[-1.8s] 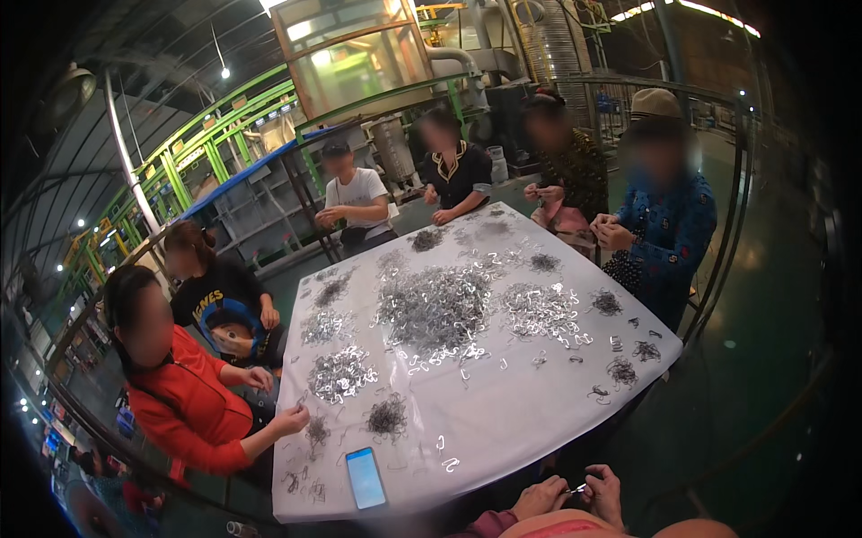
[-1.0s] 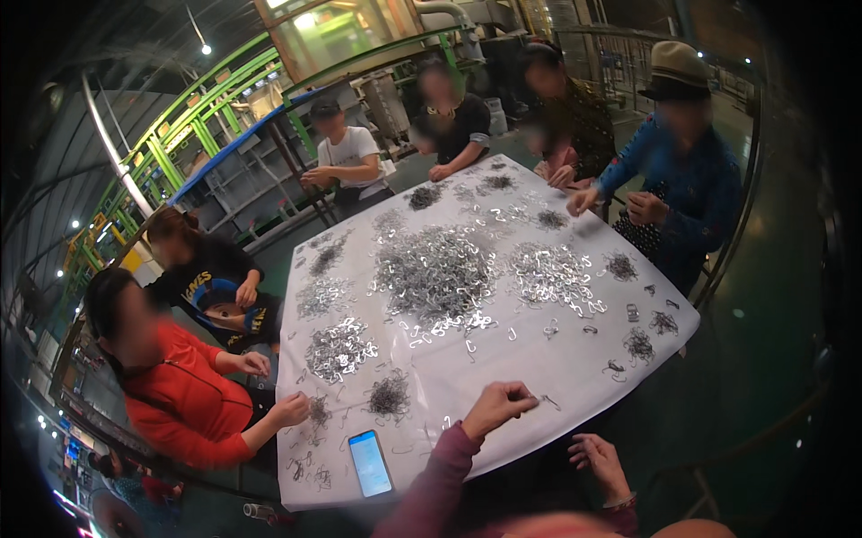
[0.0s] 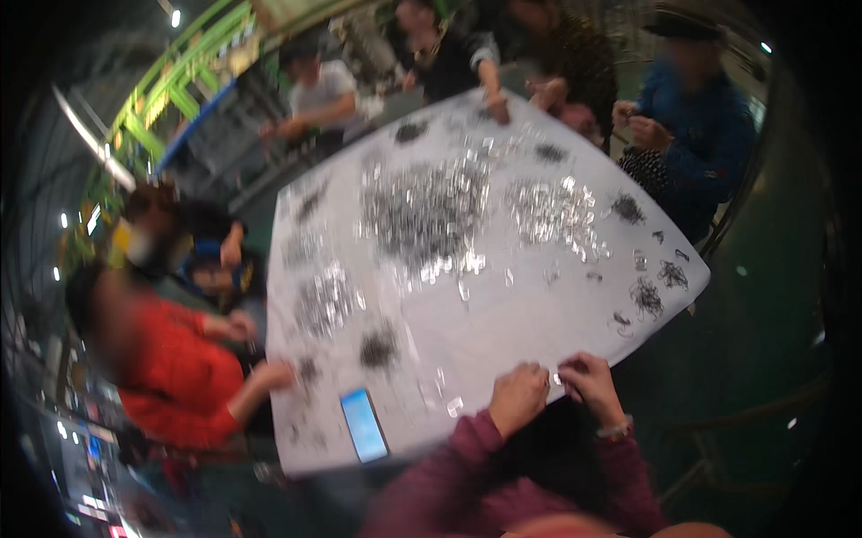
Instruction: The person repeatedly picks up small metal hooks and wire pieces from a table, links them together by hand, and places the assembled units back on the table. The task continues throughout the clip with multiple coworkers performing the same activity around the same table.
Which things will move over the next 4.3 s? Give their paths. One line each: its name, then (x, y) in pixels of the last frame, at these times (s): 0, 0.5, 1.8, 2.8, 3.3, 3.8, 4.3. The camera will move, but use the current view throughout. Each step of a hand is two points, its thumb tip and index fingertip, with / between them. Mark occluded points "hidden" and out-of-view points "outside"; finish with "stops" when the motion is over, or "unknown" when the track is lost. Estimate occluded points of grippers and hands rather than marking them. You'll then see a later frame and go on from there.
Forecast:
silver hook with wire clip attached: (555, 379) (526, 417) (575, 429) (528, 360) (549, 349) (535, 374) (527, 347)
left hand: (547, 383)/(543, 379) (522, 420)/(515, 417) (358, 450)/(355, 451) (390, 395)/(392, 386) (543, 362)/(538, 362) (518, 387)/(514, 384) (525, 358)/(515, 344)
right hand: (562, 365)/(561, 362) (545, 399)/(536, 396) (583, 397)/(579, 388) (542, 355)/(538, 341) (562, 336)/(558, 329) (579, 337)/(570, 333) (577, 327)/(572, 324)

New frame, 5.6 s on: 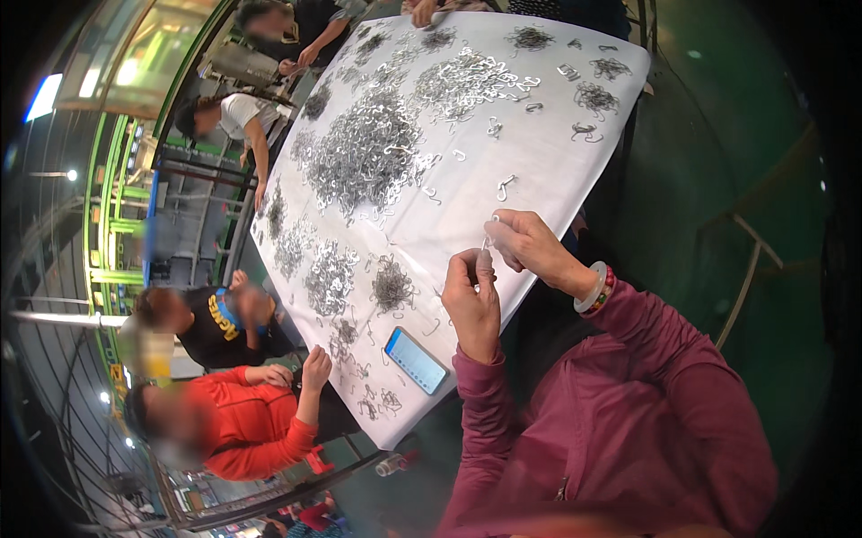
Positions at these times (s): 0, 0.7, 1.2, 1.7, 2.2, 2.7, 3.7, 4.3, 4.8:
flat silver S-hook: (489, 237) (513, 243) (514, 240) (509, 259) (500, 267) (511, 267) (511, 281) (498, 278) (558, 274)
thin bent wire clip: (485, 246) (508, 251) (512, 248) (507, 269) (499, 276) (507, 272) hidden hidden hidden
left hand: (485, 252)/(483, 257) (506, 254)/(515, 267) (523, 259)/(519, 276) (521, 281)/(517, 296) (501, 284)/(502, 296) (511, 272)/(505, 279) (499, 294)/(512, 310) (476, 279)/(475, 307) (536, 283)/(548, 318)
right hand: (487, 225)/(501, 245) (510, 210)/(526, 236) (515, 203)/(524, 236) (495, 220)/(515, 250) (483, 233)/(508, 256) (494, 224)/(519, 252) (493, 265)/(512, 275) (498, 276)/(489, 273) (573, 276)/(557, 276)

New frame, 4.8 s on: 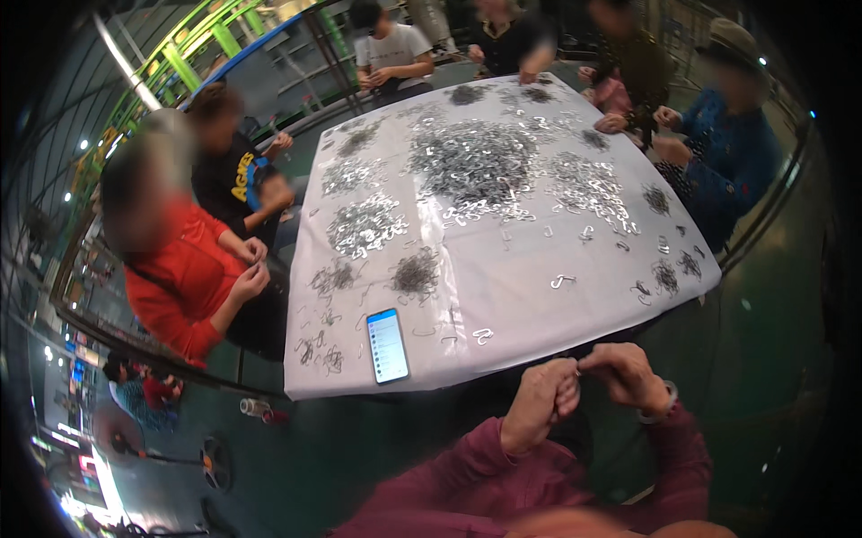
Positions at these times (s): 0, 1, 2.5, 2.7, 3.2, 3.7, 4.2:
flat silver S-hook: (578, 364) (577, 422) (540, 405) (538, 404) (541, 408) (555, 375) (559, 370)
left hand: (566, 358)/(556, 388) (568, 410)/(550, 434) (528, 396)/(515, 424) (527, 391)/(511, 417) (535, 397)/(525, 422) (551, 385)/(545, 372) (544, 381)/(545, 380)
right hand: (589, 373)/(584, 364) (597, 431)/(587, 420) (554, 404)/(545, 397) (552, 402)/(544, 396) (551, 409)/(545, 400) (563, 375)/(560, 375) (565, 366)/(557, 373)

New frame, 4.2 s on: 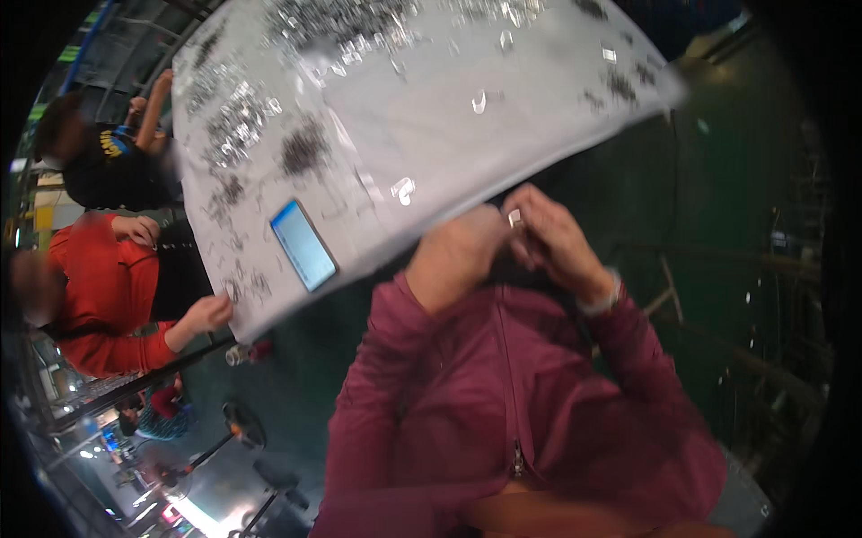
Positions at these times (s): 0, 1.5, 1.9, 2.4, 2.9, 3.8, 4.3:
flat silver S-hook: (515, 218) (502, 234) (545, 235) (540, 255) (533, 279) (530, 380) (515, 353)
thin bent wire clip: hidden (493, 231) hidden hidden hidden (526, 386) (510, 355)
left hand: (499, 236)/(500, 234) (488, 229)/(468, 239) (534, 244)/(524, 239) (541, 252)/(526, 255) (524, 279)/(519, 301) (529, 387)/(501, 398) (507, 371)/(479, 393)
right hand: (522, 212)/(514, 223) (515, 221)/(513, 246) (552, 222)/(554, 245) (551, 255)/(528, 218) (548, 279)/(520, 263) (574, 359)/(540, 365) (565, 355)/(529, 353)

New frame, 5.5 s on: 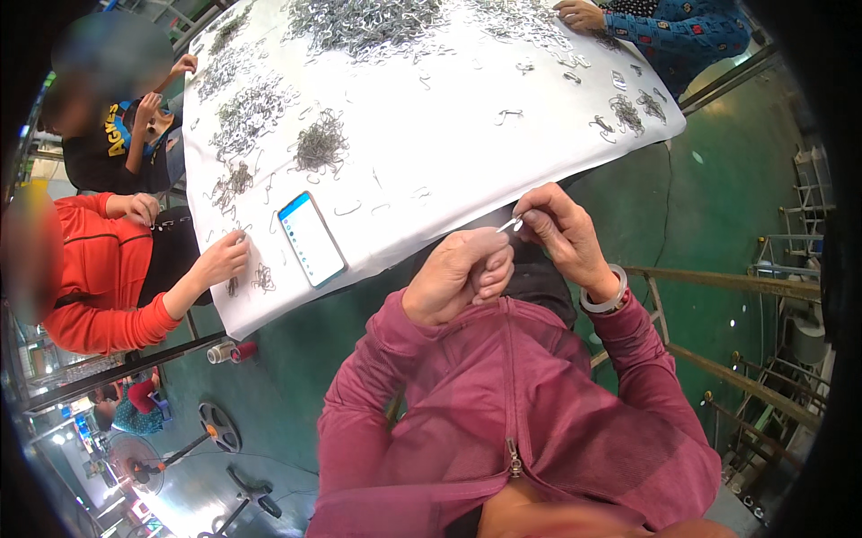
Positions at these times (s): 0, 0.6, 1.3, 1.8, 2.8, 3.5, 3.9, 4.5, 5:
silver hook with wire clip attached: (509, 116) (509, 116) (509, 116) (509, 116) (504, 120) (518, 135) (515, 139) (519, 146) (521, 151)
flat silver S-hook: (515, 223) (516, 214) (506, 196) (422, 190) stops
thin bent wire clip: (504, 227) (506, 235) (460, 217) (366, 210) hidden hidden hidden hidden hidden
left hand: (501, 232)/(486, 265) (502, 241)/(491, 271) (464, 225)/(459, 246) (369, 215)/(377, 239) (504, 133)/(491, 123) (502, 140)/(493, 139) (495, 148)/(486, 149) (500, 156)/(490, 159) (512, 165)/(502, 163)
right hand: (523, 215)/(517, 209) (521, 213)/(516, 203) (504, 199)/(506, 189) (428, 186)/(426, 178) (518, 122)/(518, 107) (541, 128)/(537, 127) (541, 128)/(534, 128) (544, 134)/(537, 136) (526, 132)/(523, 119)

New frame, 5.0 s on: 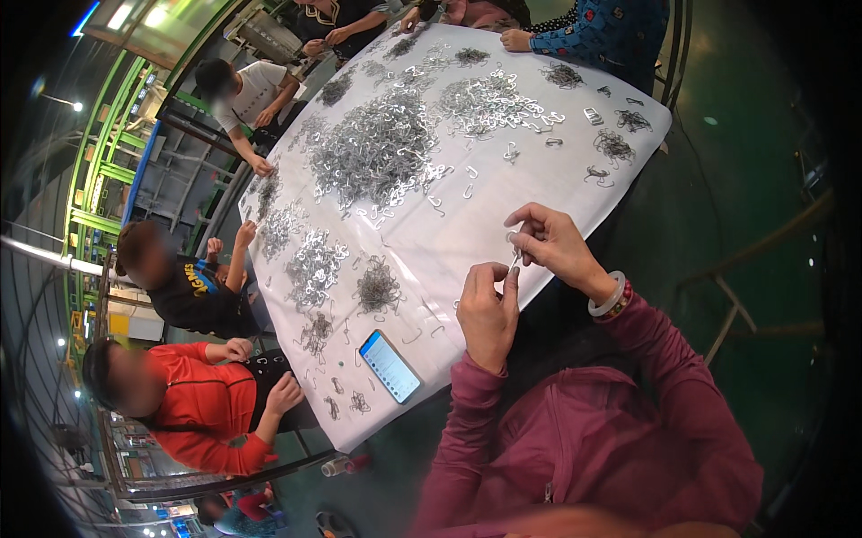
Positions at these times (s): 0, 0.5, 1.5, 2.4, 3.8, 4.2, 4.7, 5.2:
silver hook with wire clip attached: (516, 256) (510, 245) (522, 241) (533, 245) (530, 255) (530, 255) (534, 259) (542, 267)
left hand: (512, 271)/(503, 274) (504, 265)/(493, 276) (524, 268)/(519, 263) (532, 268)/(525, 268) (530, 280)/(521, 282) (532, 280)/(523, 284) (539, 278)/(528, 286) (542, 282)/(533, 291)
right hand: (513, 239)/(508, 227) (512, 230)/(501, 216) (526, 223)/(517, 214) (539, 215)/(535, 211) (535, 228)/(527, 221) (537, 228)/(528, 225) (538, 231)/(528, 224) (553, 236)/(545, 229)

